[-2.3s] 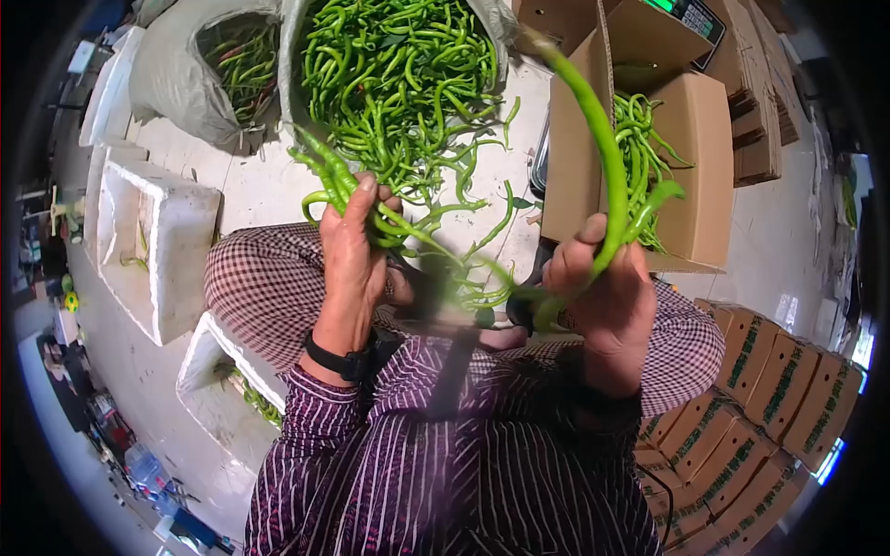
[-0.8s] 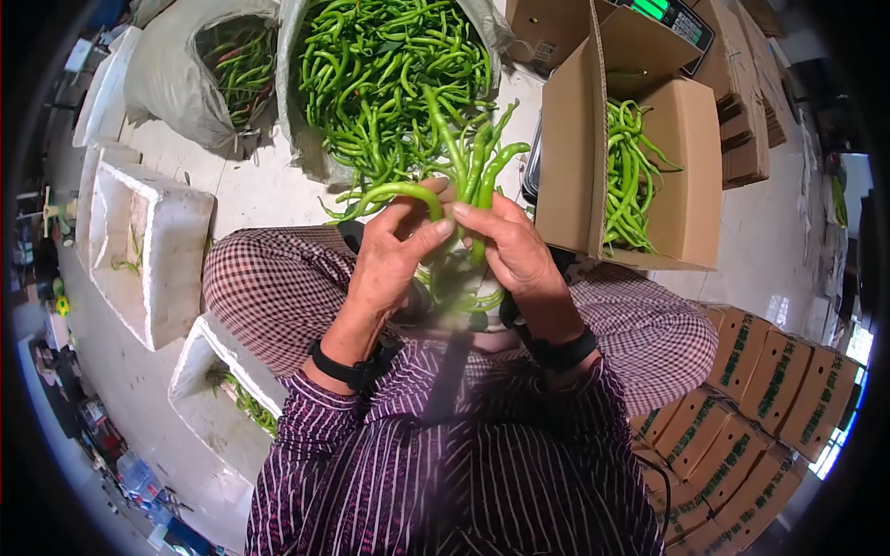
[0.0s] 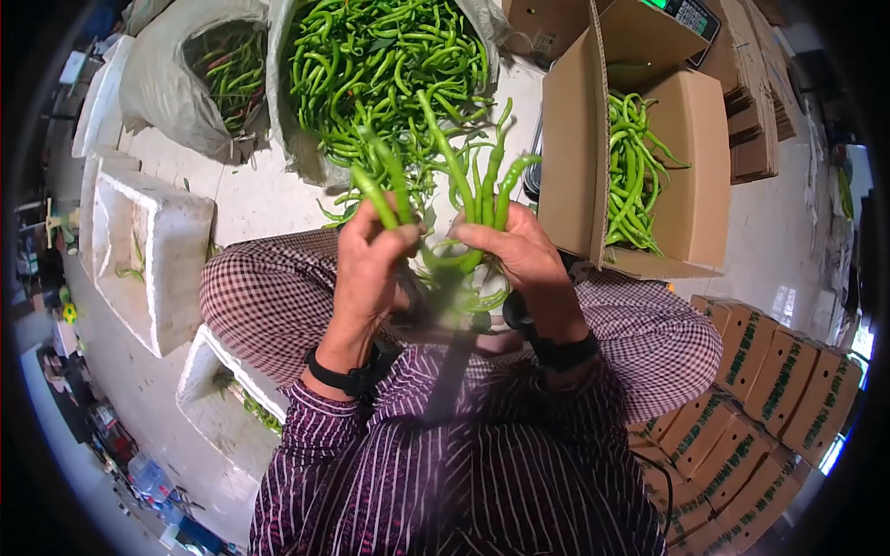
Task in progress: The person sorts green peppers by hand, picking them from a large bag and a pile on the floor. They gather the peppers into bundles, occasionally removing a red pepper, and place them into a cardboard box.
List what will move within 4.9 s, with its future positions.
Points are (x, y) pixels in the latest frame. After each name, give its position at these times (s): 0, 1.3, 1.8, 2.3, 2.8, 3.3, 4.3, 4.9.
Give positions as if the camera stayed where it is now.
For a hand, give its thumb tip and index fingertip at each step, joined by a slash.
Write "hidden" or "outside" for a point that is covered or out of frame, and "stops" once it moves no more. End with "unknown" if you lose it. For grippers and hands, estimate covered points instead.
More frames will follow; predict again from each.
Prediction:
bunch of green peppers: (480, 195) (536, 210) (489, 229) (473, 213) (486, 233) (448, 209) (617, 86) (630, 187)
small handful of green peppers: (387, 195) (436, 261) (430, 224) (408, 214) (373, 228) hidden hidden hidden
left hand: (408, 229)/(408, 203) (457, 258)/(459, 249) (431, 226)/(446, 197) (418, 218)/(419, 187) (373, 203)/(381, 179) (479, 255)/(448, 186) (748, 95)/(704, 70) (562, 70)/(537, 56)
right hand: (463, 228)/(453, 217) (533, 185)/(512, 186) (497, 200)/(476, 190) (481, 208)/(464, 185) (510, 209)/(480, 180) (486, 205)/(469, 189) (574, 297)/(558, 278) (537, 286)/(524, 268)

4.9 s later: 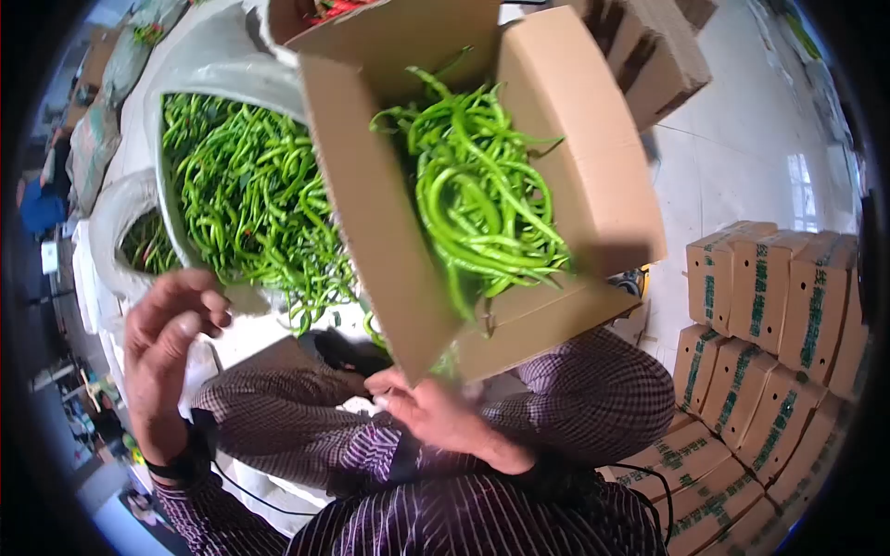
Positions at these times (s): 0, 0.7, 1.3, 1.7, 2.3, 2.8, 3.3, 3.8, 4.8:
large bunch of green peppers: hidden hidden hidden (274, 268) (265, 301) (282, 318) (315, 296) (317, 286) (231, 282)
left hand: (191, 317)/(205, 276) (278, 331)/(280, 320) (286, 310)/(281, 302) (260, 260)/(264, 267) (263, 298)/(262, 290) (289, 319)/(293, 311) (319, 311)/(305, 291) (326, 305)/(309, 273) (224, 274)/(230, 248)
right hand: (382, 397)/(369, 382) (376, 330)/(379, 326) (391, 297)/(390, 291) (359, 311)/(363, 308) (350, 280)/(348, 275) (350, 293)/(354, 297) (341, 315)/(339, 317) (329, 292)/(323, 291) (326, 304)/(326, 291)

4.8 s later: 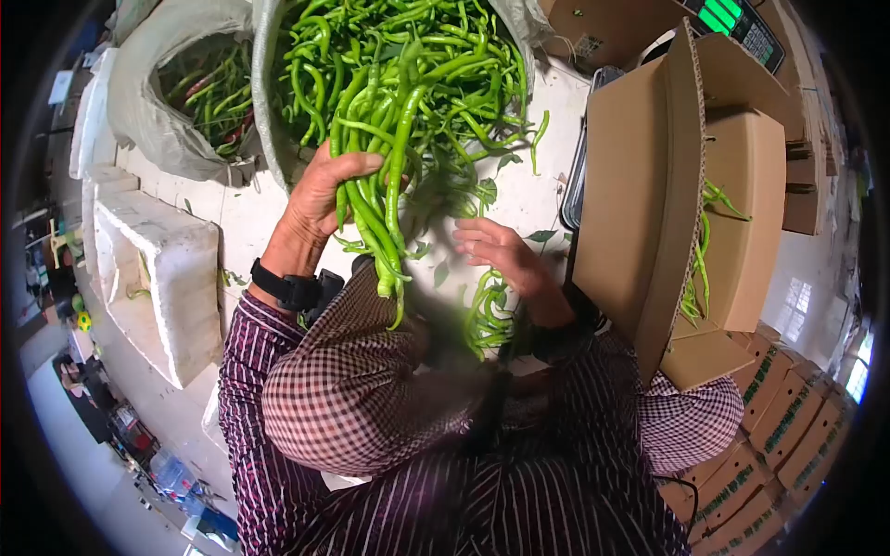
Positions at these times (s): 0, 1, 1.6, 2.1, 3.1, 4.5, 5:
large bunch of green peppers: (373, 174) (399, 379) (410, 390) (433, 362) (477, 356) (432, 386) (448, 380)
bunch of long green peppers: hidden (682, 278) (621, 318) (496, 352) (589, 310) (773, 490) (841, 395)
left hand: (377, 159)/(385, 125) (422, 410)/(422, 293) (401, 373)/(428, 324) (429, 357)/(450, 318) (501, 365)/(490, 311) (417, 355)/(417, 319) (427, 354)/(424, 313)
right hand: (465, 246)/(456, 228) (646, 318)/(631, 275) (601, 324)/(591, 307) (483, 388)/(475, 360) (529, 333)/(516, 314) (736, 506)/(745, 455) (827, 401)/(834, 360)

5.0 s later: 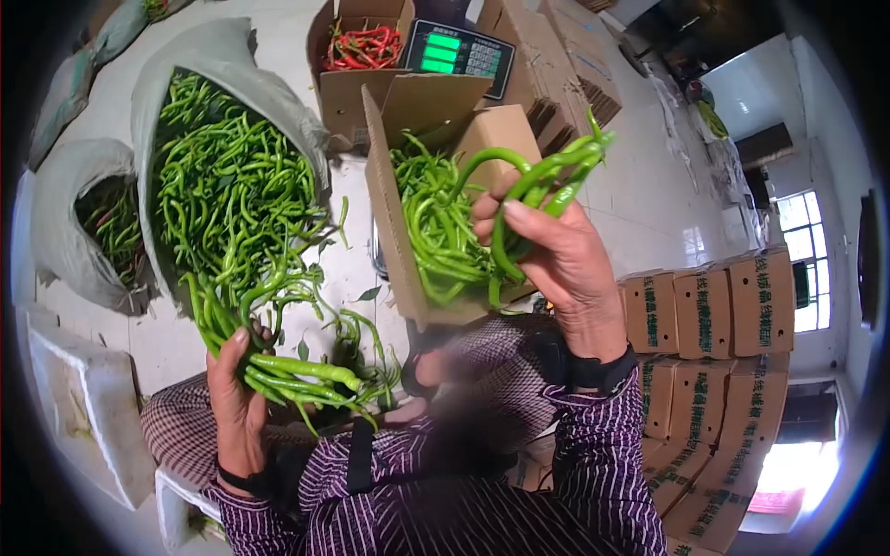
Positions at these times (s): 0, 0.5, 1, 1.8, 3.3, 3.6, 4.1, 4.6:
large bunch of green peppers: (264, 361) (267, 357) (259, 351) (300, 358) (322, 357) (303, 359) (321, 353) (316, 351)
bunch of long green peppers: (535, 188) (467, 152) (383, 212) hidden hidden hidden hidden hidden
left hand: (239, 333)/(239, 318) (251, 329)/(251, 315) (255, 331)/(262, 315) (297, 329)/(296, 324) (338, 367)/(333, 344) (303, 330)/(303, 325) (323, 337)/(322, 319) (303, 330)/(307, 311)
right hand: (520, 204)/(503, 180) (456, 146)/(456, 155) (396, 355)/(369, 326) (320, 372)/(319, 365) (361, 343)/(350, 340) (370, 325)/(362, 322) (322, 348)/(318, 329) (327, 375)/(324, 338)

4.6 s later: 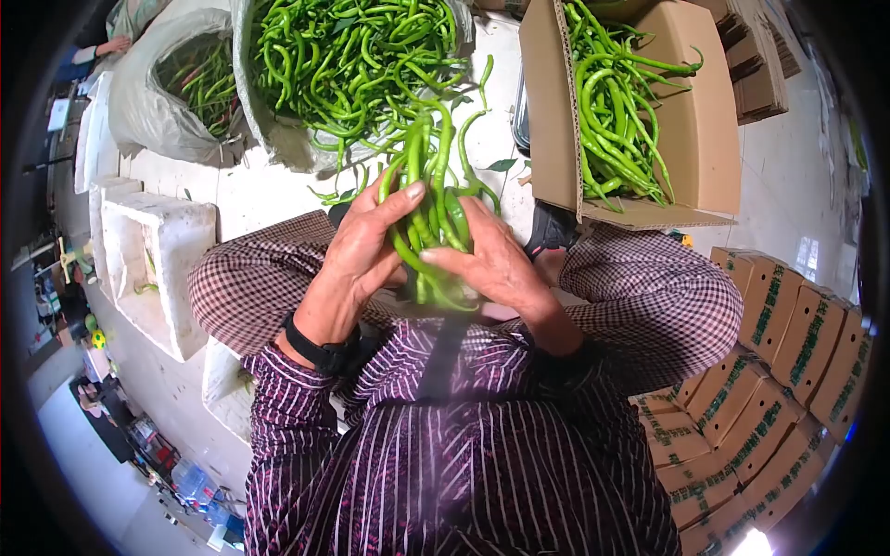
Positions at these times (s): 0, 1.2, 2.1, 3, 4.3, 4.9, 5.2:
large bunch of green peppers: (428, 215) (442, 207) (448, 190) (445, 202) (458, 198) (435, 219) (471, 209)
left hand: (418, 185)/(428, 163) (418, 181)/(422, 157) (439, 210)/(439, 183) (433, 185)/(449, 167) (395, 180)/(408, 169) (384, 168)/(401, 138) (385, 166)/(401, 135)
right hand: (434, 249)/(442, 201) (506, 180)/(466, 164) (492, 218)/(500, 180) (446, 225)/(443, 186) (503, 217)/(505, 193) (430, 237)/(421, 198) (466, 237)/(458, 199)

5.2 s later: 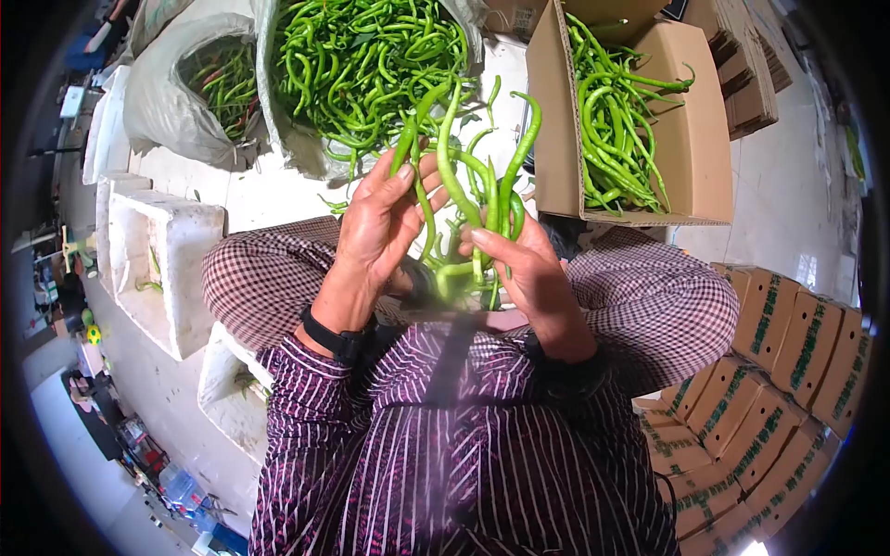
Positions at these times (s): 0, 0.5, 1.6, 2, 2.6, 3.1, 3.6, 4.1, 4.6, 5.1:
large bunch of green peppers: (484, 208) (506, 200) (535, 213) (524, 199) (517, 188) (522, 171) (448, 158) (428, 185) (443, 189) (488, 160)
left hand: (408, 164)/(422, 139) (421, 176)/(443, 162) (464, 179)/(453, 167) (463, 160)/(463, 167) (501, 245)/(488, 246) (452, 227)/(447, 171) (467, 171)/(474, 165) (432, 184)/(445, 133) (434, 176)/(452, 129) (477, 140)/(488, 113)
right hand: (480, 233)/(472, 199) (496, 224)/(490, 194) (520, 229)/(519, 226) (509, 218)/(514, 199) (511, 213)/(500, 193) (499, 197)/(501, 163) (460, 252)/(459, 208) (489, 272)/(493, 197) (511, 263)/(490, 226) (554, 233)/(535, 212)

